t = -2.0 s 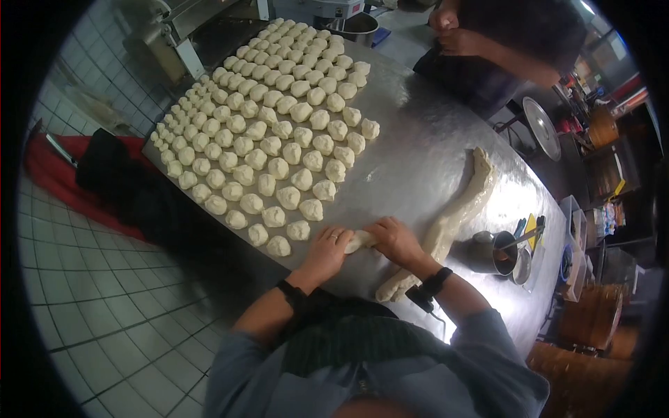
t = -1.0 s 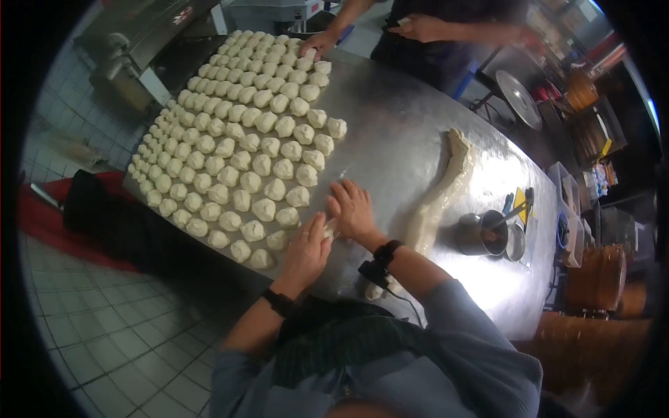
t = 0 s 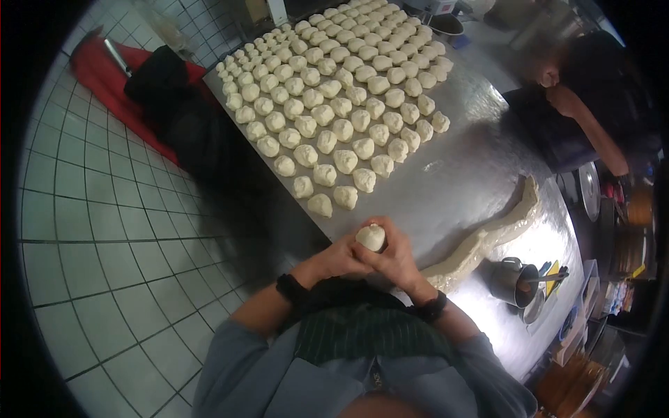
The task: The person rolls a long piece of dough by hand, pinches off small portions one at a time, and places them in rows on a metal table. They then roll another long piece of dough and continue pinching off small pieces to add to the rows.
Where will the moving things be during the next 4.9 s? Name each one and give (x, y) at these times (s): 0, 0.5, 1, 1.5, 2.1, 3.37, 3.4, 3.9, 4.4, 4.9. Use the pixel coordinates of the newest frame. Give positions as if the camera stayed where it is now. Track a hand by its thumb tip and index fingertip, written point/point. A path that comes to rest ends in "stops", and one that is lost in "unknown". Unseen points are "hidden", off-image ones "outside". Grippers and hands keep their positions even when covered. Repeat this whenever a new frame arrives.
short dough log: (366, 249) (355, 271) (311, 234) (365, 242) (347, 238) hidden hidden (364, 217) (347, 224) (401, 249)
small dough ball: (370, 236) (382, 193) (340, 224) stops
small dough ball: hidden hidden hidden (372, 227) (380, 202) (364, 211) stops
small dough ball: hidden hidden hidden hidden hidden (377, 222) (377, 222) (400, 187) (385, 195) (388, 197)
left hand: (377, 266)/(383, 245) (364, 274)/(370, 266) (306, 213)/(316, 212) (371, 261)/(380, 226) (362, 246)/(361, 238) (375, 250)/(381, 221) (375, 247)/(379, 220) (370, 226)/(379, 221) (349, 224)/(363, 220) (404, 240)/(414, 220)
right hand: (356, 247)/(366, 224) (374, 200)/(382, 181) (351, 240)/(354, 207) (354, 245)/(360, 219) (374, 213)/(381, 188) (362, 234)/(374, 206) (361, 233)/(377, 204) (391, 198)/(403, 177) (388, 203)/(395, 185) (395, 264)/(409, 230)

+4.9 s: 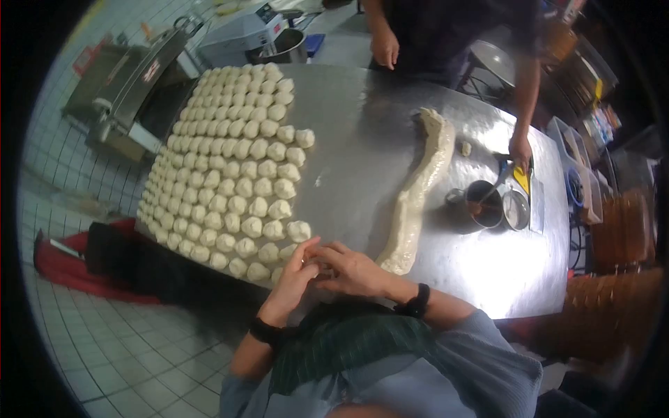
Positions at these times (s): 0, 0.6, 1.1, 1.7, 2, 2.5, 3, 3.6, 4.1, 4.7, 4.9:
long dough log: (413, 199) (412, 201) (401, 218) (379, 244) (381, 244) (431, 265) (436, 267) (427, 280) (419, 245) (416, 262) (406, 237)
left hand: (314, 260)/(317, 238) (381, 289)/(368, 264) (347, 265)/(335, 252) (344, 249)/(340, 242) (344, 247)/(349, 241) (386, 245)/(393, 240) (408, 272)/(412, 258) (406, 262)/(406, 255) (393, 236)/(388, 233) (400, 263)/(392, 255) (372, 223)/(361, 222)
right hand: (321, 284)/(310, 252) (397, 250)/(409, 240) (412, 252)/(416, 244) (406, 238)/(387, 216) (409, 236)/(401, 211) (471, 269)/(474, 254) (496, 234)/(499, 227) (446, 293)/(447, 276) (453, 244)/(456, 237) (437, 253)/(442, 242) (456, 231)/(459, 227)

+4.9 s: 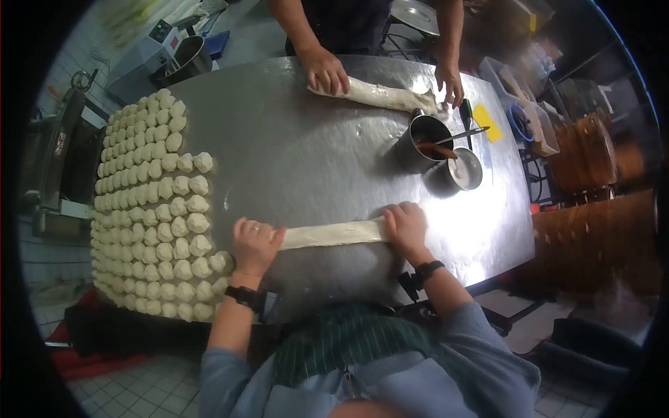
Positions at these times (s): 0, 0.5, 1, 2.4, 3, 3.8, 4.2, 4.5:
long dough log: (332, 234) (342, 250) (345, 228) (370, 238) (369, 225) (364, 239) (358, 260) (350, 229)
left hand: (287, 235)/(276, 236) (338, 241)/(332, 225) (324, 224)/(319, 217) (309, 225)/(307, 207) (295, 213)/(286, 195) (314, 250)/(311, 235) (307, 253)/(303, 235) (296, 214)/(284, 198)
right hand: (386, 215)/(389, 208) (382, 227)/(383, 212) (399, 202)/(402, 191) (400, 221)/(404, 196) (318, 204)/(322, 181) (340, 250)/(333, 229) (411, 265)/(418, 245) (392, 210)/(397, 187)

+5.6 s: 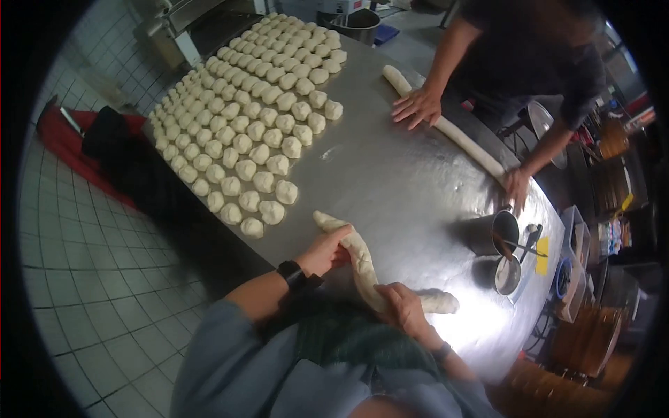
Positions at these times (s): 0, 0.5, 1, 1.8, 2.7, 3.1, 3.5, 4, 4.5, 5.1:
long dough log: (366, 278) (353, 262) (349, 258) (354, 258) (341, 259) (342, 255) (350, 253) (355, 260) (339, 244) (349, 245)
small dough ball: hidden hidden hidden (337, 201) (301, 177) stops
small dough ball: hidden hidden hidden hidden hidden hidden hidden (331, 181) (315, 158) (314, 158)
left hand: (351, 229)/(355, 245) (327, 228)/(340, 220) (355, 219)/(350, 203) (347, 220)/(341, 197) (318, 228)/(318, 222) (318, 211)/(319, 207) (327, 203)/(328, 193) (349, 230)/(352, 220) (311, 198)/(311, 203) (333, 203)/(332, 190)
right hand: (378, 314)/(378, 286) (350, 231)/(357, 198) (330, 199)/(327, 185) (322, 213)/(328, 192) (300, 185)/(293, 165) (306, 186)/(294, 167) (319, 224)/(315, 198) (321, 196)/(325, 173) (315, 166)/(310, 148) (323, 220)/(324, 200)

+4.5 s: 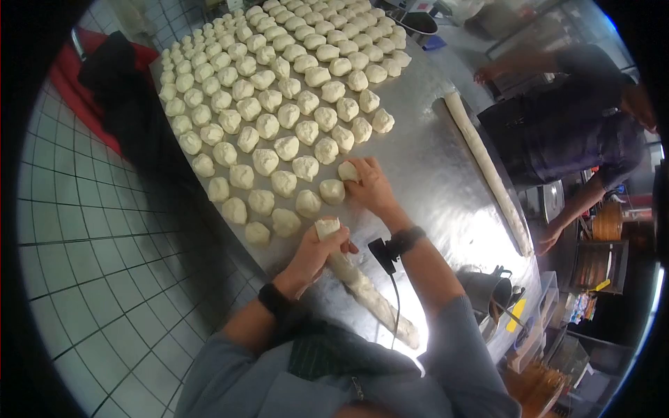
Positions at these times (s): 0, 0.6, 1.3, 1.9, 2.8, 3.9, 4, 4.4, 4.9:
long dough log: (365, 292) (370, 288) (360, 282) (371, 281) (362, 260) (370, 250) (369, 251) (359, 249) (361, 237)
small dough ball: hidden hidden hidden hidden (402, 147) (387, 148) stops
small dough ball: hidden hidden hidden hidden hidden (376, 194) (373, 190) (417, 132) (405, 138)
left hand: (344, 231)/(343, 236) (366, 241)/(364, 220) (350, 239)/(348, 234) (372, 223)/(369, 204) (357, 211)/(357, 204) (384, 227)/(384, 187) (379, 224)/(385, 197) (366, 217)/(365, 211) (362, 185)/(367, 181)
right hand: (348, 182)/(348, 160) (348, 254)/(351, 228) (369, 161)/(375, 141) (353, 254)/(354, 222) (394, 154)/(404, 138) (363, 206)/(373, 181) (360, 201)/(371, 174) (408, 136)/(417, 123) (396, 175)/(407, 156)

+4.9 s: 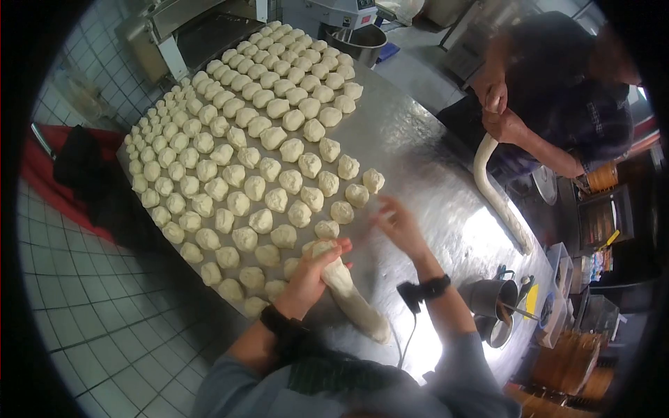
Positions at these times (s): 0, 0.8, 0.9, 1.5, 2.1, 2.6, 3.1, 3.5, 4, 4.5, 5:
long dough log: (348, 296) (355, 303) (362, 310) (347, 305) (363, 306) (360, 315) (348, 314) (347, 306) (365, 326) (345, 319) (342, 310)
small dough ball: hidden (355, 222) (356, 196) (363, 153) stops
small dough ball: hidden hidden hidden hidden hidden (367, 263) (391, 164) (387, 168) stops
small dough ball: hidden hidden hidden hidden hidden hidden hidden hidden (370, 285) (399, 196) (398, 188)
left hand: (337, 248)/(342, 240) (370, 291)/(372, 278) (372, 307)/(374, 295) (355, 281)/(351, 273) (373, 267)/(366, 243) (378, 294)/(380, 277) (356, 293)/(356, 286) (349, 274)/(354, 266) (371, 304)/(370, 265) (360, 299)/(357, 294) (350, 284)/(350, 280)
right hand: (371, 221)/(379, 197) (342, 232)/(350, 209) (346, 206)/(354, 186) (360, 164)/(364, 146) (353, 295)/(355, 265) (356, 279)/(362, 251) (386, 175)/(389, 157) (380, 218)/(387, 193) (358, 301)/(361, 274) (391, 204)/(400, 186) (386, 209)/(400, 190)

